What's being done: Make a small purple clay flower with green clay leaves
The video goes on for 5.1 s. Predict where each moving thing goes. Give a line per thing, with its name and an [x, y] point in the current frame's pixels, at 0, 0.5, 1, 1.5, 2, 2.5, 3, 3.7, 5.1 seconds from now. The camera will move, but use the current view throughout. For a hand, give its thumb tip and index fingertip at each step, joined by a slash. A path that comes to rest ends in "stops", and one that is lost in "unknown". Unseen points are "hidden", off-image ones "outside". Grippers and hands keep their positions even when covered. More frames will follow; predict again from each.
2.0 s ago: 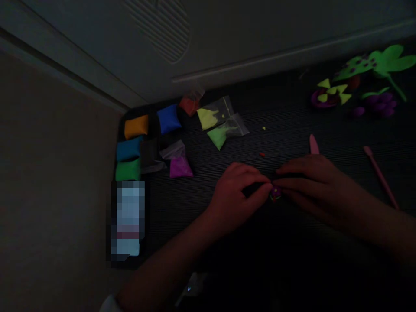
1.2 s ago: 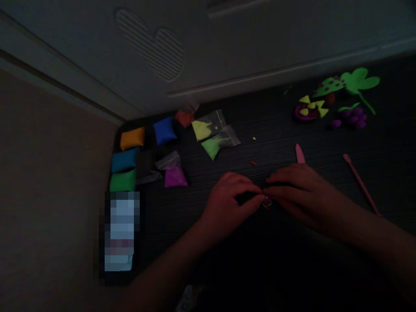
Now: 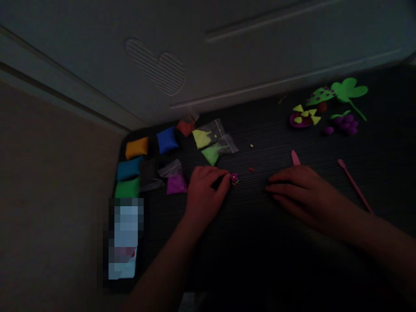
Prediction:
bag of light green clay: [215, 151] [215, 151] [217, 153] [218, 149] [210, 165] [242, 214] [237, 218] [240, 221] [242, 229]
left hand: [229, 177]/[230, 175] [216, 169]/[209, 150] [216, 167]/[214, 153] [214, 160]/[215, 147] [214, 182]/[214, 168] [243, 242]/[243, 225] [235, 235]/[237, 218] [238, 242]/[239, 227] [249, 254]/[245, 233]
right hand: [281, 200]/[268, 192] [283, 198]/[269, 189] [283, 197]/[270, 189] [286, 187]/[275, 179] [268, 171]/[254, 156] [263, 218]/[259, 198] [271, 233]/[260, 213] [263, 233]/[256, 213] [258, 250]/[248, 232]

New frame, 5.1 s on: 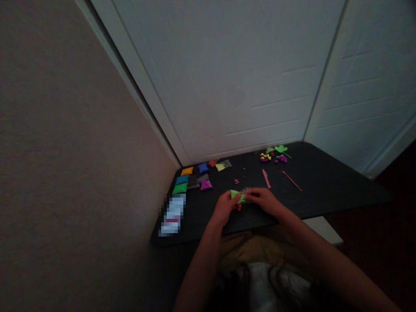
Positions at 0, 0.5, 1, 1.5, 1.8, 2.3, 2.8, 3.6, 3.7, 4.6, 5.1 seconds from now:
bag of light green clay: [239, 196] [238, 195] [239, 196] [238, 196] [238, 196] [238, 196] [235, 193] [236, 193] [236, 193] [237, 195] [225, 190]
small piece of light green clay: hidden hidden hidden hidden hidden hidden [250, 189] hidden hidden [252, 193] [264, 183]
left hand: [241, 195]/[241, 197] [241, 195]/[241, 197] [242, 196]/[241, 197] [242, 196]/[241, 198] [242, 196]/[241, 198] [242, 196]/[241, 197] [235, 191]/[237, 190] [238, 192]/[237, 193] [238, 192]/[237, 194] [239, 193]/[238, 195] [223, 188]/[224, 187]

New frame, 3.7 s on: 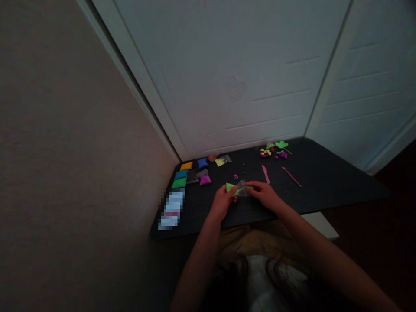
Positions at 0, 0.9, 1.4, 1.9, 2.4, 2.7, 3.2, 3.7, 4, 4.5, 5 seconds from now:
bag of light green clay: [235, 188] [236, 190] [224, 185] [217, 165] [216, 171] stops
small piece of light green clay: hidden [252, 188] [263, 179] hidden hidden hidden [249, 185] [248, 186] [247, 187] stops
left hand: [237, 187]/[236, 189] [238, 188]/[237, 190] [222, 183]/[223, 182] [219, 170]/[213, 160] [222, 171]/[220, 167] [223, 177]/[223, 169] [246, 187]/[247, 185] [246, 187]/[247, 186] [245, 187]/[243, 186] stops
right hand: [247, 190]/[244, 185] [248, 189]/[245, 185] [258, 177]/[255, 174] [253, 181]/[249, 179] [255, 181]/[253, 177] [254, 181]/[252, 178] [252, 185]/[249, 180] [249, 188]/[247, 187] [249, 189]/[245, 188] stops

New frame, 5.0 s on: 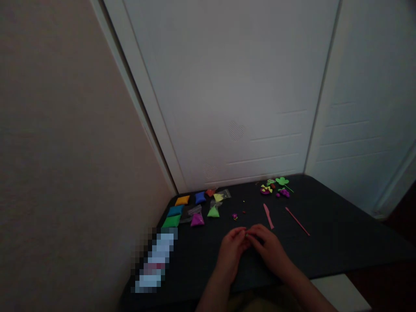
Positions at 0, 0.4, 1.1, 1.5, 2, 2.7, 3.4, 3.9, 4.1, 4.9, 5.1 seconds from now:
right hand: [251, 237]/[245, 236] [254, 236]/[252, 236] [252, 235]/[248, 235] [252, 235]/[250, 233] [251, 234]/[252, 236] [255, 230]/[250, 229] [251, 234]/[251, 236] [253, 234]/[252, 234] [253, 236]/[255, 238] [256, 233]/[249, 230] [254, 235]/[247, 229]

